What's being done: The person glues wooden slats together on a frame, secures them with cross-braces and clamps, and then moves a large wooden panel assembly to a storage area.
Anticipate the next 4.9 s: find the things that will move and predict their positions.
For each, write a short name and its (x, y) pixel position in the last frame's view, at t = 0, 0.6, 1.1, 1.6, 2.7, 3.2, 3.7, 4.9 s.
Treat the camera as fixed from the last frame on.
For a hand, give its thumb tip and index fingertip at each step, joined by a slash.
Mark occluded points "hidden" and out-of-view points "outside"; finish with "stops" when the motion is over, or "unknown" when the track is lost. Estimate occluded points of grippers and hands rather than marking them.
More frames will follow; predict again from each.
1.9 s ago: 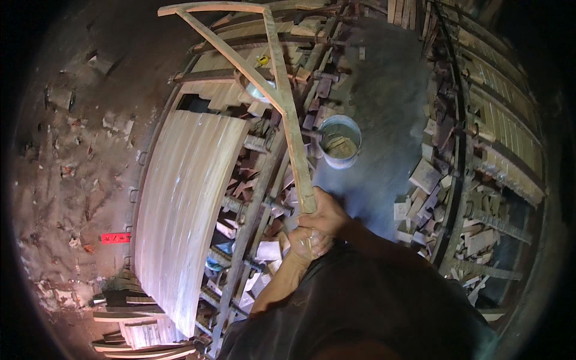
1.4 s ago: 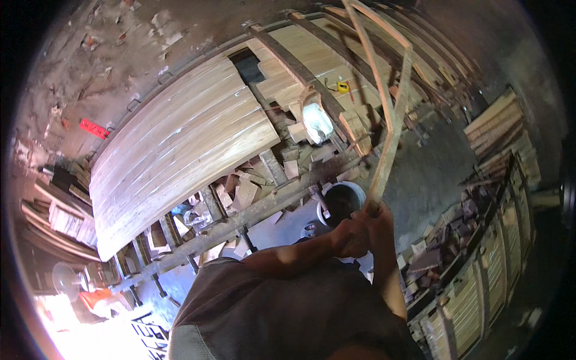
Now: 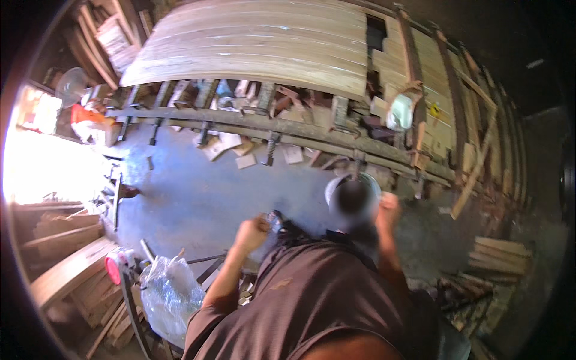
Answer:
glue tub with wooden handle: (400, 110) (400, 110) (400, 110) (413, 76) (123, 297) (149, 315) stops
bubble wrap sheet: (171, 297) (171, 297) (171, 297) (171, 297) (187, 347) (161, 339) (169, 336) (149, 339)
left hand: (263, 226)/(265, 219) (205, 255)/(202, 250) (221, 248)/(220, 243) (243, 259)/(241, 257) (215, 356)/(209, 359) (188, 340)/(190, 350) outside outside
right hand: (379, 202)/(383, 197) (386, 156)/(388, 149) (402, 77)/(407, 75) (407, 40)/(409, 40) (98, 285)/(96, 276) (133, 311)/(128, 306) (156, 284)/(156, 284) (97, 273)/(105, 273)

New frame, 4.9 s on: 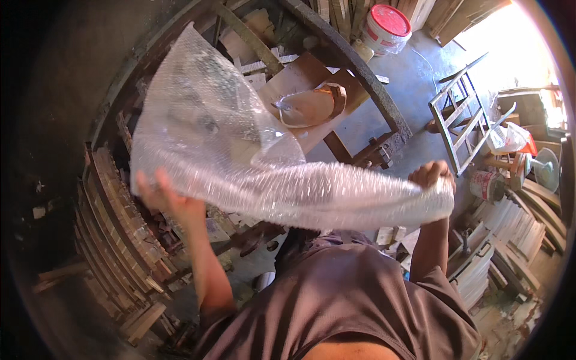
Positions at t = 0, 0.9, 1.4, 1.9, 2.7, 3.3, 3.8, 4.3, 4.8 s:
bubble wrap sheet: (261, 166) (303, 110) (312, 105) (294, 114) (295, 120) (305, 123) (323, 122) (305, 132) (308, 128)
left hand: (190, 172)/(165, 165) (276, 28)/(273, 17) (319, 72)/(312, 71) (274, 88)/(279, 93) (287, 107)/(290, 108) (310, 84)/(310, 81) (272, 82)/(269, 78) (311, 131)/(312, 131) (307, 111)/(293, 99)
right hand: (447, 177)/(429, 186) (418, 129)/(417, 125) (362, 99)/(358, 87) (341, 88)/(323, 88) (334, 94)/(331, 98) (348, 124)/(354, 114) (338, 143)/(349, 128) (367, 227)/(371, 212) (389, 285)/(392, 278)

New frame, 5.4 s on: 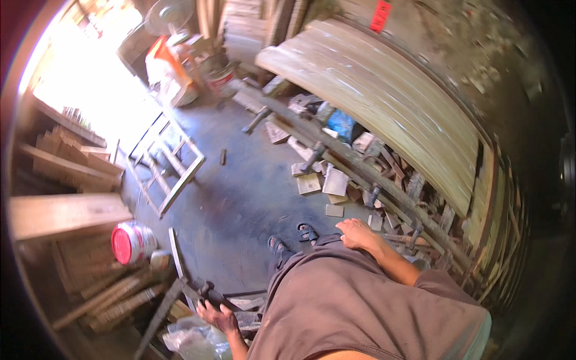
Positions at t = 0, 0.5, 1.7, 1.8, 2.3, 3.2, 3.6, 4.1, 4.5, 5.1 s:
metal one-wheeled cart: (164, 162) (164, 162) (159, 154) (155, 150) (135, 130) (118, 103) (112, 99) (109, 100) (101, 94) hidden
left hand: (220, 308)/(206, 302) (208, 286)/(209, 290) (172, 198)/(167, 215) (170, 195)/(166, 212) (150, 162)/(143, 177) (125, 119)/(118, 129) (121, 112)/(114, 122) (113, 103)/(111, 110) (101, 112)/(102, 119) (143, 71)/(149, 71)
right hand: (343, 238)/(339, 227) (301, 215)/(294, 205) (199, 154)/(203, 146) (196, 152)/(200, 144) (168, 124)/(170, 118) (144, 97)/(150, 90) (137, 90)/(141, 85) (129, 87)/(133, 86) (120, 81)/(123, 79) (112, 92)/(112, 95)

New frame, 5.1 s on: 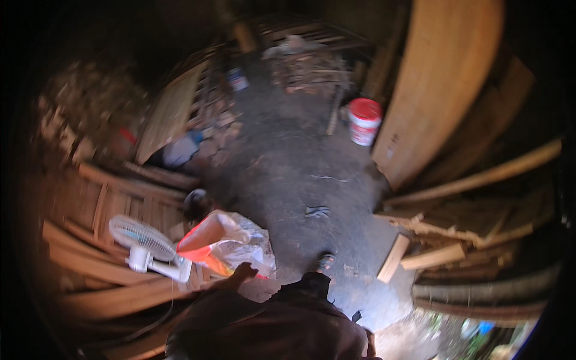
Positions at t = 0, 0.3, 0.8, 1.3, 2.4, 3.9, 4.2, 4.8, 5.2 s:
rough curved wooden brace: hidden hidden hidden hidden (140, 112) (132, 182) (122, 159) (132, 147) (143, 145)
left hand: (257, 270)/(251, 267) (263, 287)/(261, 286) (170, 104)/(183, 92) (266, 25)/(275, 14) (141, 129)/(147, 129) (136, 182)/(138, 187) (127, 162)/(128, 167) (127, 154)/(129, 156) (148, 162)/(149, 166)
right hand: (360, 331)/(361, 326) (369, 297)/(371, 293) (356, 244)/(359, 239) (375, 222)/(379, 221) (309, 130)/(307, 129) (187, 134)/(189, 134) (160, 159)/(158, 153) (159, 141)/(157, 136) (164, 134)/(163, 131)

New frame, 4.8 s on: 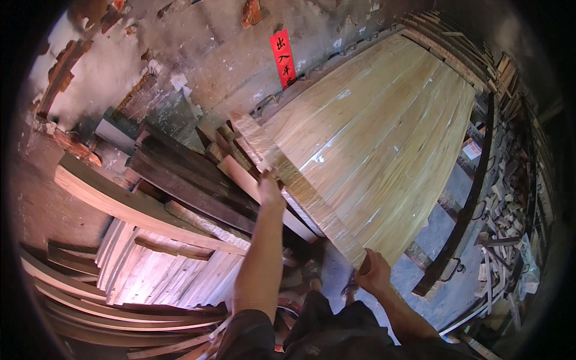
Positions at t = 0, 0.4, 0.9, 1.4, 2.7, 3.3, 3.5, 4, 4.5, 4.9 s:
rough curved wooden brace: (297, 184) (329, 166) (330, 162) (332, 168) (331, 161) (346, 183) stops
rough curved wooden brace: (214, 228) (214, 228) (214, 228) (214, 228) (214, 228) (214, 228) (214, 228) (206, 245) (226, 267) (231, 279)
smooth pale wooden brace: (256, 191) (256, 191) (256, 191) (256, 191) (257, 188) (243, 233) (229, 250) (255, 180) (274, 204) (274, 204)
left hand: (273, 165)/(275, 166) (302, 233)/(296, 227) (264, 244)/(264, 242) (244, 145)/(241, 130) (240, 158)/(230, 142) (248, 241)/(240, 230) (236, 261)/(222, 249) (187, 210)/(176, 196) (209, 276)/(175, 277) (213, 284)/(185, 267)
right hand: (358, 269)/(367, 249) (381, 225)/(386, 210) (386, 219)/(393, 203) (388, 220)/(391, 200) (387, 217)/(392, 200) (283, 187)/(272, 171) (231, 156)/(215, 145) (259, 183)/(249, 169) (284, 288)/(281, 264) (272, 295)/(265, 268)

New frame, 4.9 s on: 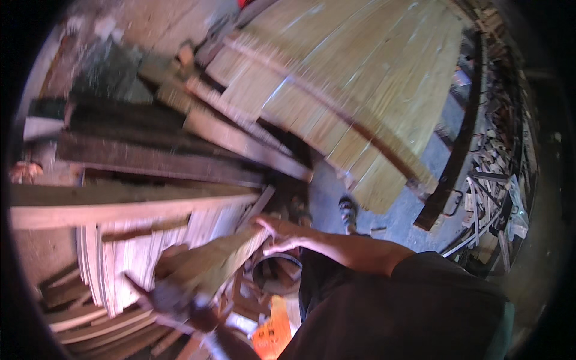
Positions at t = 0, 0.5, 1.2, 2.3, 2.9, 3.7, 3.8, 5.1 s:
rough curved wooden brace: (216, 261) (154, 106) (368, 46) (371, 56) (350, 32) stops
rough narrow wooden brace: (176, 99) (176, 99) (176, 99) (176, 99) (176, 99) (192, 117) (182, 111) (472, 125)
right hand: (266, 253)/(250, 222) (275, 230)/(285, 191) (398, 77)/(400, 68) (386, 70)/(386, 50) (325, 111)/(312, 96) (180, 77)/(173, 55) (180, 64)/(169, 37) (479, 237)/(482, 222)

